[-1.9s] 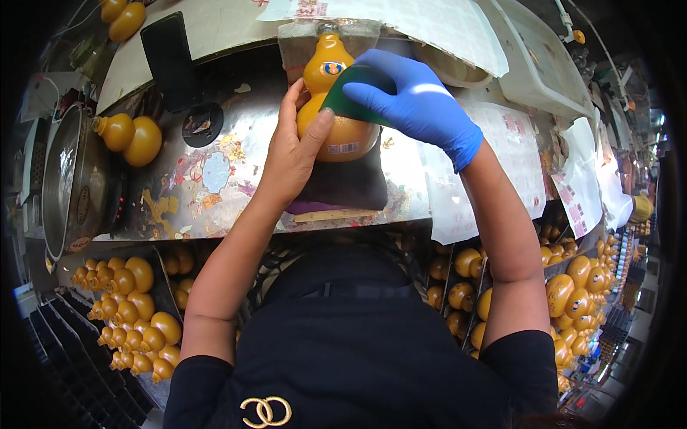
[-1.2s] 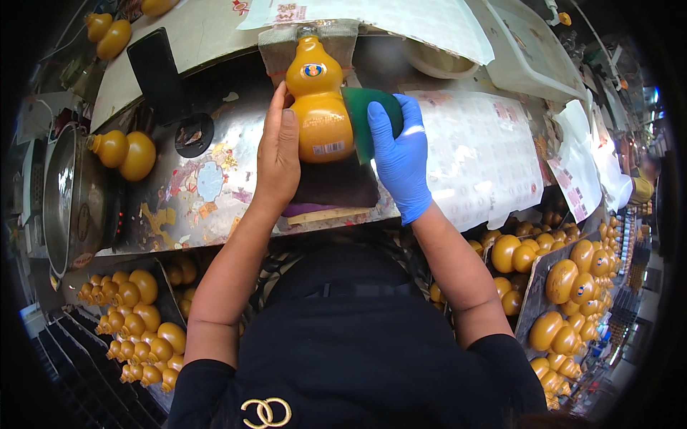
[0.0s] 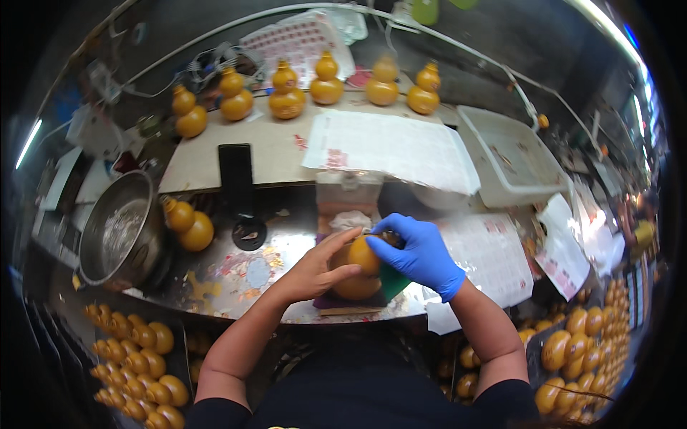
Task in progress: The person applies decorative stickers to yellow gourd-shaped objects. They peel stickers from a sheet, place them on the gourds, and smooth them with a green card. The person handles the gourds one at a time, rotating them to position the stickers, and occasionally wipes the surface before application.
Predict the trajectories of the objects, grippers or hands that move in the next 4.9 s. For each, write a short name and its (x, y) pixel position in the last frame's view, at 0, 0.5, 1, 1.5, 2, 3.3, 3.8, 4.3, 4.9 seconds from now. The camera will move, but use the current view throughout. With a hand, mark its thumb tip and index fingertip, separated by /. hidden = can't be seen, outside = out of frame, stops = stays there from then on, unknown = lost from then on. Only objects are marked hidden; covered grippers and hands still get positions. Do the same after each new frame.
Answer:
yellow gourd bottle with oval emblem: (357, 266) (272, 112) (245, 119) stops
yellow gourd bottle: (189, 114) (189, 114) (184, 117) (172, 112) (101, 210) (76, 238) (337, 247) (335, 237) (336, 232)
green smoothing card: (393, 281) (299, 107) (256, 102) (390, 191) (440, 239) (416, 273) (372, 309) (427, 268) (478, 274)
left hand: (356, 269)/(358, 228) (176, 122)/(181, 112) (174, 86)/(169, 79) (158, 88)/(153, 89) (91, 196)/(88, 192) (47, 231)/(47, 222) (324, 188)/(321, 185) (345, 268)/(351, 227) (348, 264)/(351, 223)
right hand: (374, 241)/(379, 230) (276, 75)/(291, 72) (230, 84)/(244, 75) (376, 135)/(369, 124) (442, 192)/(431, 187) (412, 232)/(403, 227) (345, 278)/(360, 222) (427, 229)/(409, 242) (485, 252)/(480, 236)

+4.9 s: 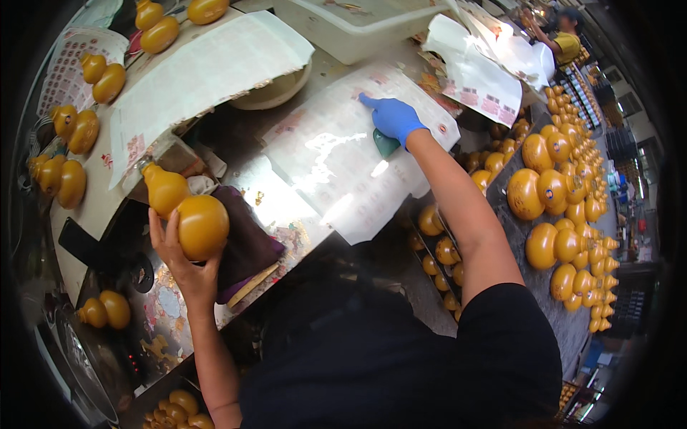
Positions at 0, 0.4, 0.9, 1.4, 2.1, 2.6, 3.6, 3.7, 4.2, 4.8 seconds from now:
green smoothing card: (384, 143) (427, 239) (407, 229) (404, 228) (354, 236) (300, 254) (278, 245) (274, 243) (270, 236) (277, 246)
clear barcode sticker: (379, 172) (379, 172) (379, 172) (381, 196) (321, 180) (246, 185) (222, 215) stops
left hand: (216, 241)/(175, 211) (213, 239)/(173, 210) (211, 236)/(172, 210) (214, 242)/(164, 217) (225, 244)/(169, 216) (224, 251)/(173, 225) (186, 240)/(172, 217) (195, 241)/(175, 217) unknown
right hand: (378, 114)/(362, 100) (411, 205)/(402, 199) (395, 203)/(393, 201) (396, 196)/(395, 202) (318, 201)/(311, 194) (242, 218)/(229, 208) (207, 219)/(219, 191) (202, 219)/(215, 193) (197, 217)/(211, 200) (217, 238)/(209, 189)

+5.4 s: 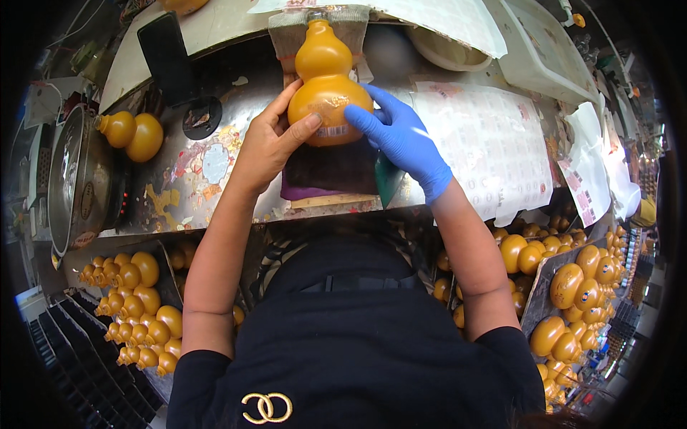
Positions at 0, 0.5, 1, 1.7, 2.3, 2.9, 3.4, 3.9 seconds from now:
green smoothing card: (385, 179) (383, 175) (380, 183) (355, 144) (415, 147) (401, 152) (392, 168) (394, 161)
right hand: (347, 113)/(358, 94) (343, 108)/(360, 93) (342, 122)/(357, 91) (346, 149)/(363, 131) (391, 99)/(378, 95) (341, 99)/(350, 97) (348, 100)/(355, 98) (349, 91)/(353, 95)

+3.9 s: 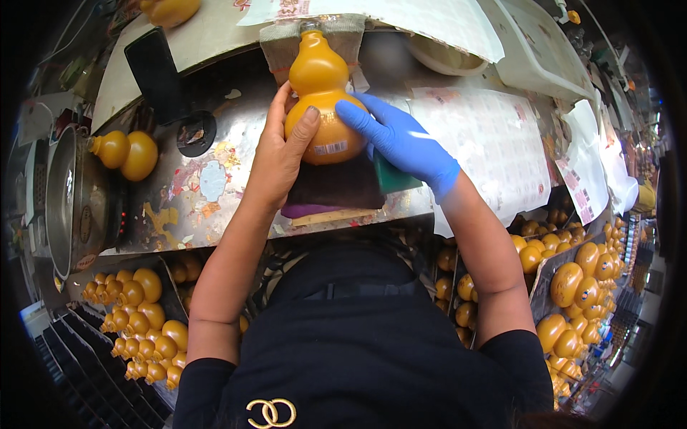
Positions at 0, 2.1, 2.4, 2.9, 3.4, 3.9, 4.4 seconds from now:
green smoothing card: (394, 176) (331, 77) (322, 84) (368, 105) (343, 178) (415, 135) (380, 20)
clear barcode sticker: (328, 137) (333, 137) (330, 140) (332, 139) (328, 134) (326, 141) (334, 151)
left hand: (311, 107)/(297, 85) (283, 112)/(296, 88) (293, 109)/(295, 84) (304, 104)/(294, 77) (292, 102)/(298, 82) (309, 143)/(275, 88) (337, 168)/(282, 97)
right hand: (347, 107)/(349, 107) (331, 80)/(329, 57) (317, 86)/(314, 55) (369, 96)/(381, 85) (359, 199)/(338, 198) (414, 138)/(406, 127) outside/(304, 2)

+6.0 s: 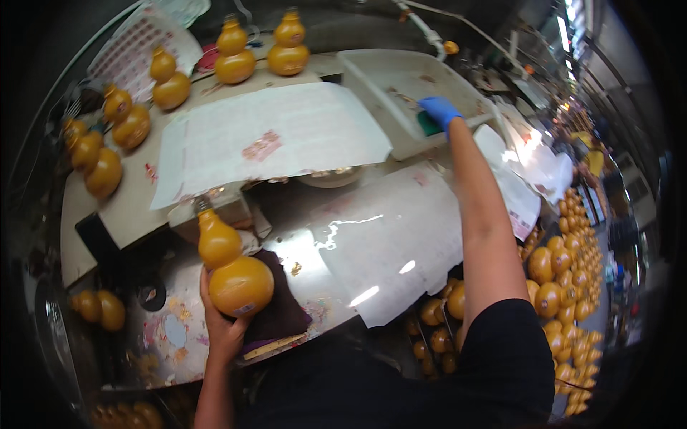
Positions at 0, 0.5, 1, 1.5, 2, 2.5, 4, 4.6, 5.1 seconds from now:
yellow gourd bottle: (233, 268) (234, 268) (234, 266) (232, 265) (228, 274) (227, 273) (220, 284) stops
green smoothing card: (429, 123) (320, 175) (393, 182) (369, 174) (379, 268) (305, 319) (309, 317) (318, 320) (306, 335)
clear sticker with gold lettering: (262, 146) (255, 150) (336, 144) (344, 148) (322, 224) (238, 288) (237, 292) (245, 289) (238, 295)
left hand: (257, 306)/(206, 267) (259, 307)/(207, 270) (257, 304)/(210, 266) (256, 302)/(207, 261) (252, 303)/(206, 268) (230, 293)/(205, 254) (234, 294)/(226, 294) (243, 296)/(236, 292) (224, 306)/(212, 296)
right hand: (414, 105)/(417, 108) (273, 144)/(265, 136) (381, 135)/(377, 137) (358, 149)/(358, 156) (345, 218)/(343, 220) (254, 285)/(256, 285) (254, 274)/(256, 281) (265, 281)/(259, 272) (251, 294)/(250, 279)

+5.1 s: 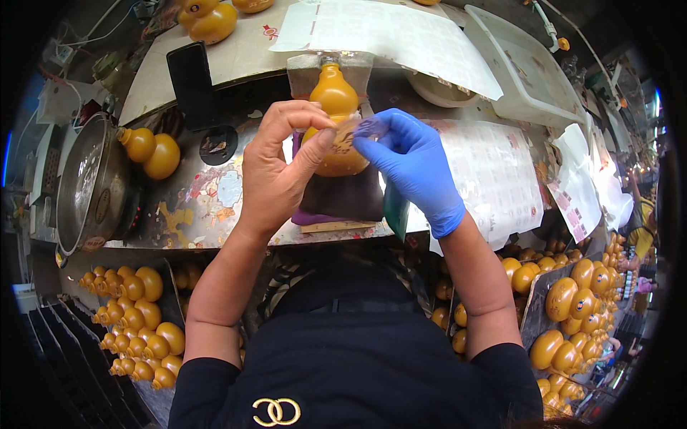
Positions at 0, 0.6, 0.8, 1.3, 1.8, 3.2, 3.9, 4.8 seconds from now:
green smoothing card: (395, 211) (428, 227) (433, 217) (435, 202) (409, 189) (396, 206) (396, 210) (389, 212)
clear sticker with gold lettering: (352, 135) (367, 170) (385, 145) (342, 155) (340, 141) stops
left hand: (332, 139)/(325, 125) (337, 181)/(346, 170) (341, 186)/(316, 119) (331, 179)/(313, 123) (329, 147)/(311, 117) (325, 154)/(309, 121) (329, 162)/(309, 124) (323, 155)/(310, 124)
right hand: (360, 145)/(362, 134) (381, 144)/(365, 168) (396, 147)/(395, 150) (361, 149)/(362, 149) (361, 142)/(362, 128) (355, 156)/(361, 127) (356, 164)/(363, 130) (353, 159)/(362, 130)

